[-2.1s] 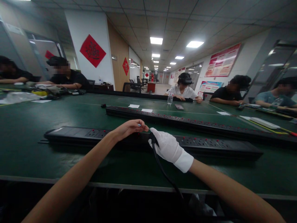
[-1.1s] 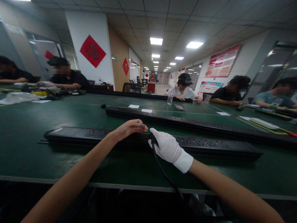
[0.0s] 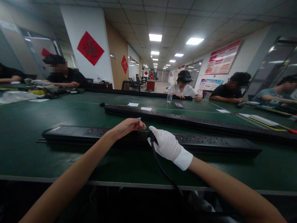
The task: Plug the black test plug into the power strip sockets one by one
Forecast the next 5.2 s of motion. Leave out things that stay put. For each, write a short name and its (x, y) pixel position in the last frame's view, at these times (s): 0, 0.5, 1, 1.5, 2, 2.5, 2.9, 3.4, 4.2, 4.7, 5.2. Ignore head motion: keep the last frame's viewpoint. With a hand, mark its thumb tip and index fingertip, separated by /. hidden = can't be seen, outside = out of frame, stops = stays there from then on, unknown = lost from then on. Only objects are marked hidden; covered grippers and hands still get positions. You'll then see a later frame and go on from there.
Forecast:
black test plug with cable: (152, 136) (153, 136) (152, 136) (152, 137) (152, 136) (152, 136) (152, 136) (150, 135) (158, 136) stops
left hand: (140, 119)/(140, 126) (141, 121)/(143, 123) (139, 123)/(141, 123) (137, 123)/(138, 124) (138, 122)/(140, 122) (137, 124)/(137, 124) (140, 124)/(137, 124) (140, 128)/(140, 125) (142, 132)/(146, 130) (143, 135)/(150, 132) (145, 136)/(150, 133)
right hand: (152, 139)/(151, 127) (152, 139)/(151, 127) (153, 139)/(151, 127) (152, 139)/(151, 127) (152, 139)/(151, 127) (152, 139)/(151, 127) (152, 139)/(151, 127) (147, 135)/(152, 133) (154, 134)/(158, 134) stops

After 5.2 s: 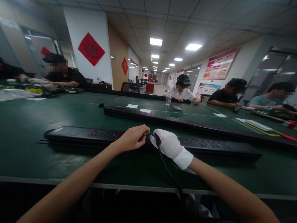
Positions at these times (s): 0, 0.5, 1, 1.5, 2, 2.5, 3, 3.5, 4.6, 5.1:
black test plug with cable: (157, 139) (157, 139) (156, 138) (156, 138) (156, 138) (156, 139) (156, 138) (156, 139) (159, 133) (147, 129)
left hand: (144, 138)/(149, 135) (142, 134)/(145, 132) (139, 135)/(143, 135) (138, 133)/(139, 134) (137, 132)/(139, 132) (140, 129)/(138, 131) (141, 128)/(136, 134) (142, 129)/(137, 134) (141, 129)/(138, 134) (139, 127)/(136, 132)
right hand: (153, 136)/(156, 137) (151, 140)/(156, 137) (150, 139)/(155, 137) (150, 140)/(154, 137) (150, 139)/(154, 136) (150, 138)/(154, 136) (150, 139)/(154, 136) (150, 138)/(154, 136) (153, 130)/(160, 133) (141, 128)/(150, 131)

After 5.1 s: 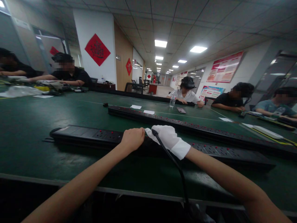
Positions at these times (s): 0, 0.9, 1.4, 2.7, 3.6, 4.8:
black test plug with cable: (155, 133) (150, 134) (149, 140) (166, 143) stops
long black power strip: (151, 143) (147, 143) (147, 144) (167, 146) stops
left hand: (145, 130)/(142, 134) (141, 132)/(144, 134) (145, 131)/(144, 136) (156, 139)/(162, 137) (151, 134)/(149, 137) (152, 130)/(156, 134)
right hand: (148, 130)/(157, 134) (142, 133)/(155, 134) (144, 137)/(153, 136) (163, 154)/(170, 143) (163, 147)/(163, 139) (162, 146)/(163, 139)

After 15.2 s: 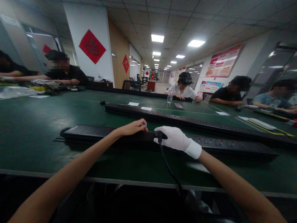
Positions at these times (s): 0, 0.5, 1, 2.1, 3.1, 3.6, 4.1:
left hand: (146, 127)/(146, 127) (146, 127)/(147, 126) (147, 126)/(148, 128) (147, 132)/(149, 133) stops

